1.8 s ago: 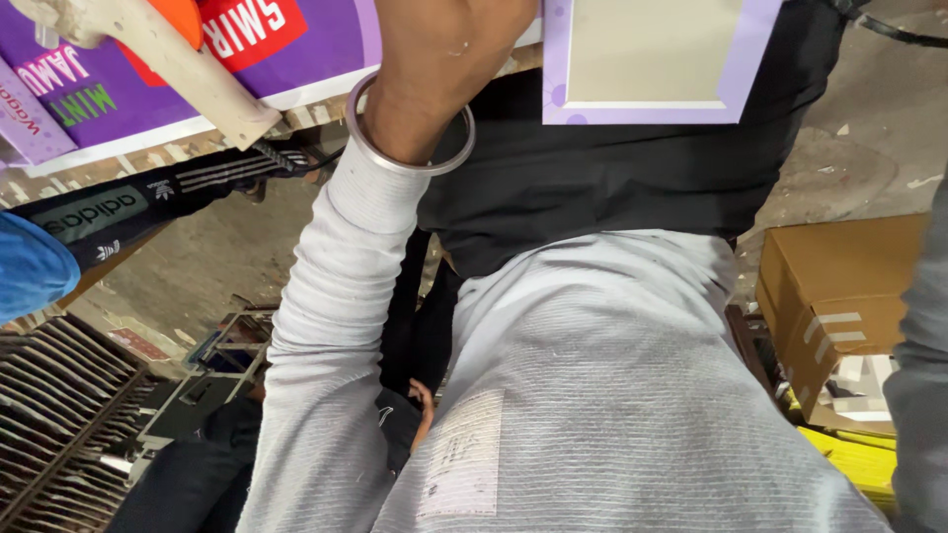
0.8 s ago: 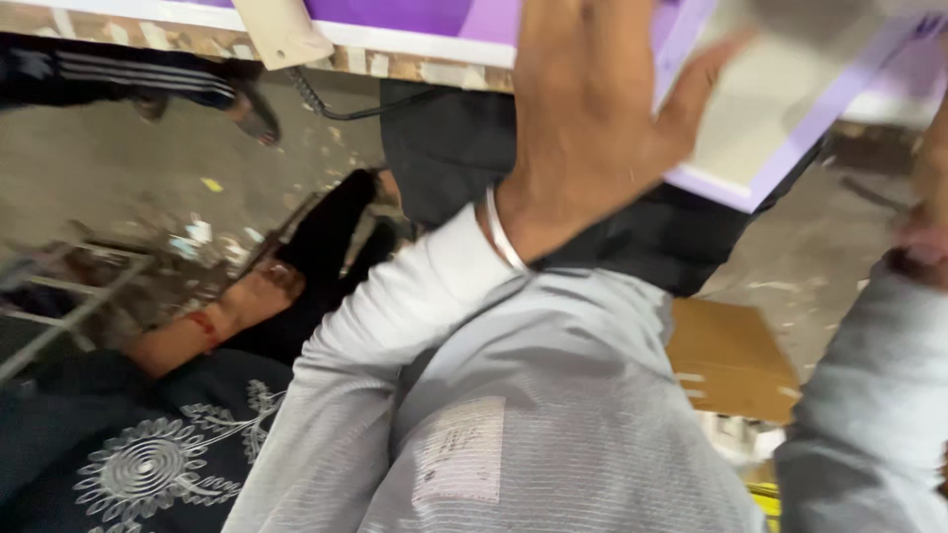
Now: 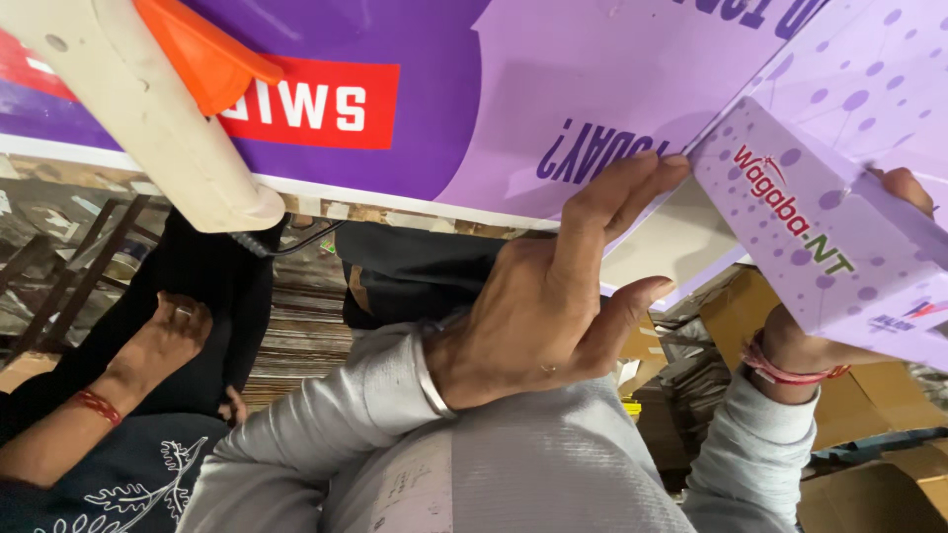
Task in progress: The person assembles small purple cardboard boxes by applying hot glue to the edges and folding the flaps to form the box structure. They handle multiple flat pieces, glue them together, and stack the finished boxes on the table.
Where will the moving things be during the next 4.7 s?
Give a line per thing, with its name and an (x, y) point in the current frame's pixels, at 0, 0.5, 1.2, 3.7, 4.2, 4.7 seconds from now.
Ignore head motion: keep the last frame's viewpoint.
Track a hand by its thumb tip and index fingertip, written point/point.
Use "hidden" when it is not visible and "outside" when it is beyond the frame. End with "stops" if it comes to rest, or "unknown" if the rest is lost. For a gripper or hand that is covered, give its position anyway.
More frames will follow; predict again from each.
purple cardboard box with hinged lid: (815, 222) (645, 180) (582, 132) (628, 94) (651, 59) (705, 111)
left hand: (662, 276)/(619, 166) (582, 205)/(641, 80) (511, 144)/(522, 32) (591, 51)/(587, 13) (594, 47)/outside (692, 161)/(733, 78)
right hand: (825, 254)/(919, 214) (687, 228)/(771, 168) (657, 186)/(741, 133) unknown

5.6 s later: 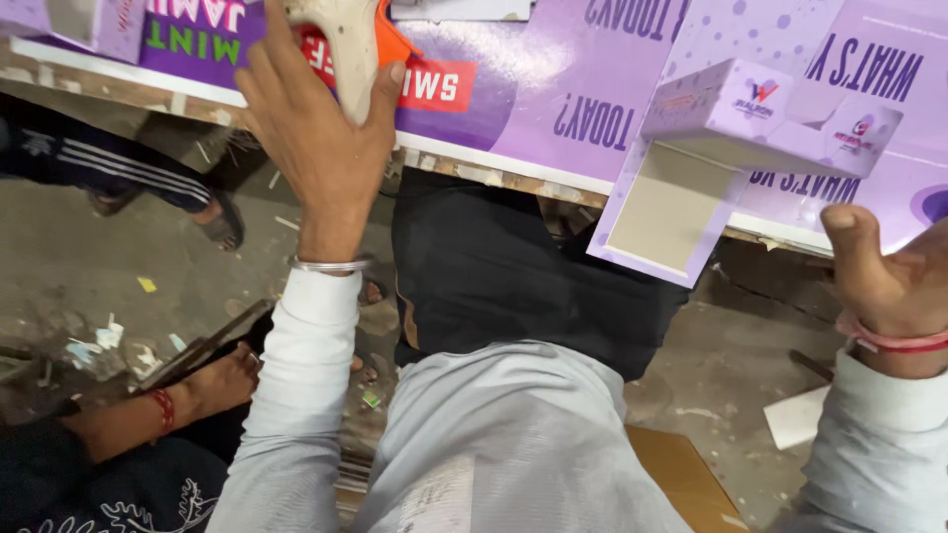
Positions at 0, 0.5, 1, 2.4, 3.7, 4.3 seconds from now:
purple cardboard box with hinged lid: (733, 126) (759, 137) (770, 159) (609, 311) (560, 223) (548, 142)
cream hot glue gun with orange trigger: (348, 27) (409, 79) (353, 53) outside stops
left hand: (397, 66)/(270, 3) (440, 98)/(408, 80) (339, 25)/(298, 37) (558, 236)/(575, 160) (532, 198)/(544, 122) (502, 142)/(537, 86)
right hand: (819, 202)/(925, 125) (830, 201)/(916, 123) (745, 218)/(812, 176) (655, 317)/(672, 307) (617, 238)/(657, 230) (621, 205)/(670, 159)

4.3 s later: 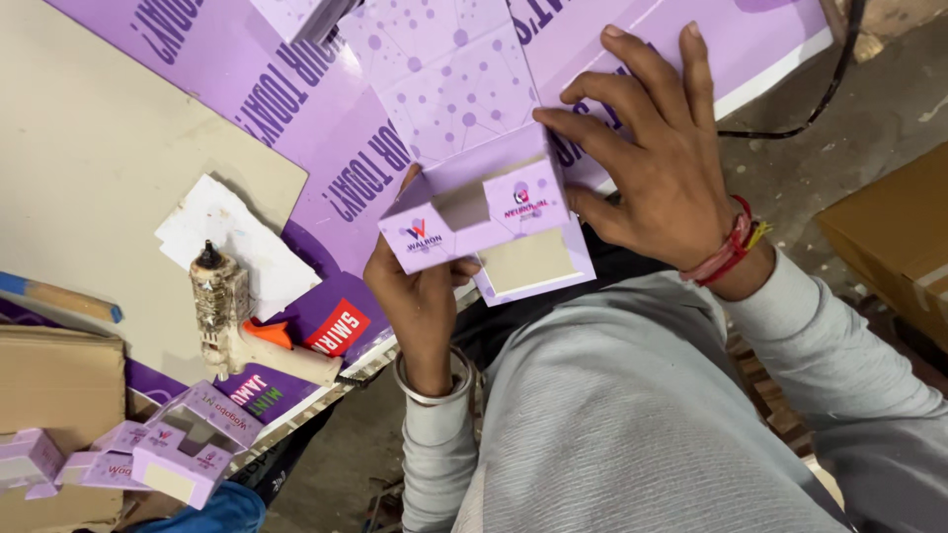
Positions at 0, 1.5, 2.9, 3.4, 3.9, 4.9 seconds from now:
purple cardboard box with hinged lid: (474, 178) (496, 70) (548, 166) (548, 180) (548, 197) hidden
cream hot glue gun with orange trigger: (237, 323) (237, 323) (402, 391) (453, 325) (459, 354) (538, 366)
left hand: (440, 242)/(416, 185) (438, 117)/(430, 71) (451, 408)/(438, 347) (503, 342)/(488, 314) (509, 378)/(496, 356) (576, 399)/(553, 373)
right hand: (556, 188)/(547, 122) (518, 113)/(529, 23) (670, 99)/(656, 69) (662, 123)/(662, 75) (645, 146)/(643, 100) unknown

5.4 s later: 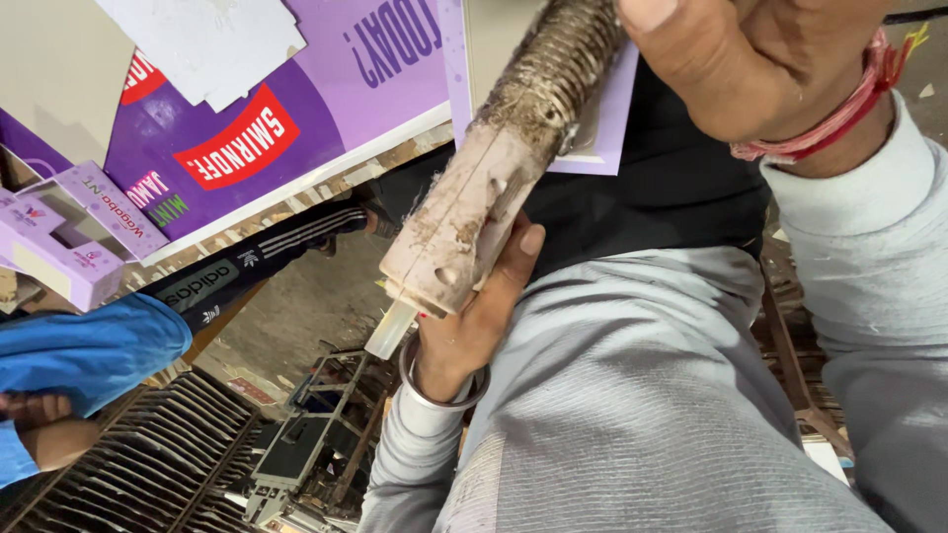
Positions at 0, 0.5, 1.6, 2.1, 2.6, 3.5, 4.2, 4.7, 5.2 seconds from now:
purple cardboard box with hinged lid: hidden (550, 47) (591, 50) (574, 43) outside outside outside outside outside
cream hot glue gun with orange trigger: (496, 170) (521, 225) (495, 153) (455, 208) (219, 118) (167, 72) stops
left hand: (541, 236)/(524, 202) (534, 283)/(512, 253) (548, 234)/(517, 165) (512, 285)/(506, 253) (229, 133)/(249, 106) (516, 68)/outside (502, 25)/outside (494, 44)/outside unknown

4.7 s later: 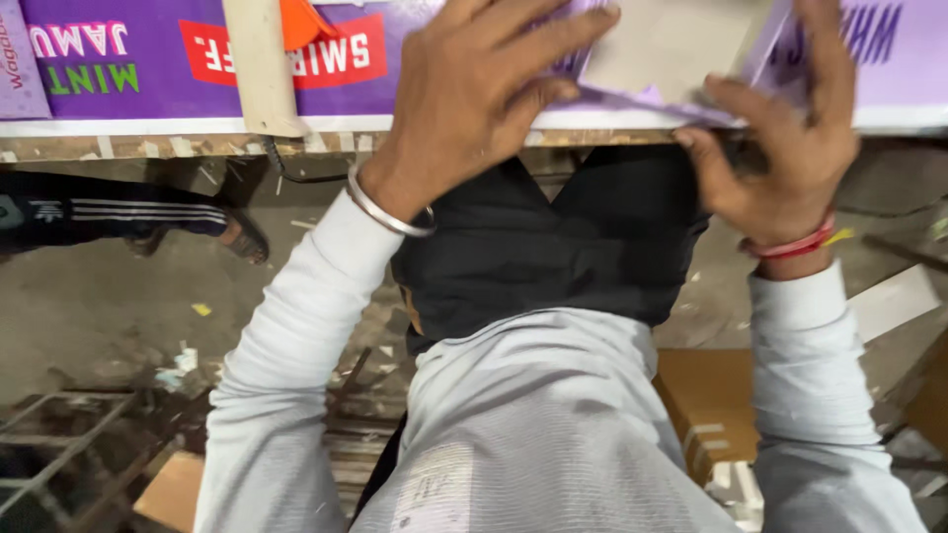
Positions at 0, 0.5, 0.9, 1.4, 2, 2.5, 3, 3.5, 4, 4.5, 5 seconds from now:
purple cardboard box with hinged lid: (674, 41) (655, 98) (625, 55) (596, 60) (591, 67) (592, 52) (649, 78) (609, 53) (600, 60) outside outside
right hand: (689, 116)/(721, 78) (703, 159)/(734, 94) (667, 142)/(693, 93) (677, 142)/(675, 97) (680, 130)/(670, 98) (676, 132)/(667, 103) (672, 136)/(664, 97) (636, 174)/(643, 164) (629, 176)/(630, 169) (622, 131)/(631, 151) (608, 129)/(619, 159)

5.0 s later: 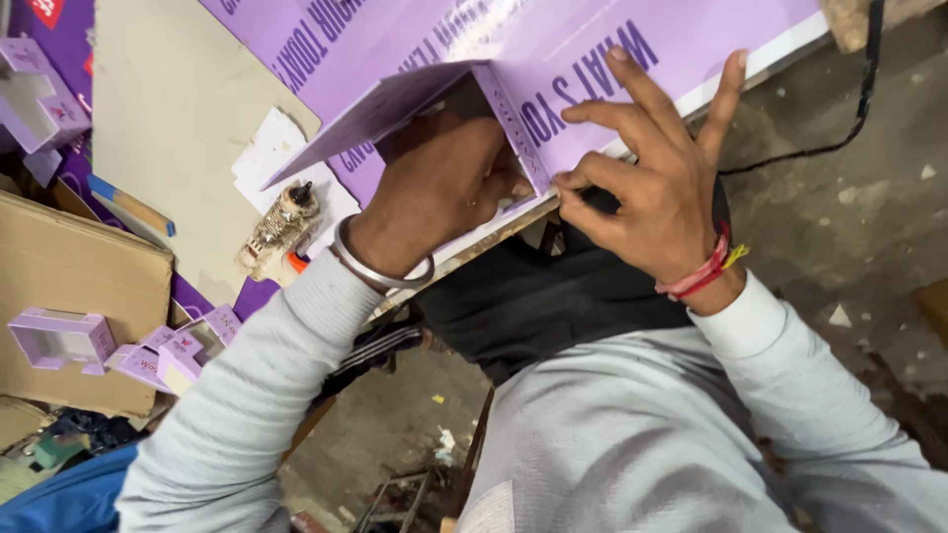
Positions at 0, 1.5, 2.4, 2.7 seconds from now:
purple cardboard box with hinged lid: (444, 118) (542, 51) (611, 50) (622, 42)
left hand: (509, 181)/(506, 159) (478, 175)/(469, 175) (565, 196)/(554, 201) (562, 202)/(552, 196)
right hand: (563, 184)/(588, 200) (612, 124)/(557, 75) (734, 171)/(738, 122) (748, 194)/(755, 105)

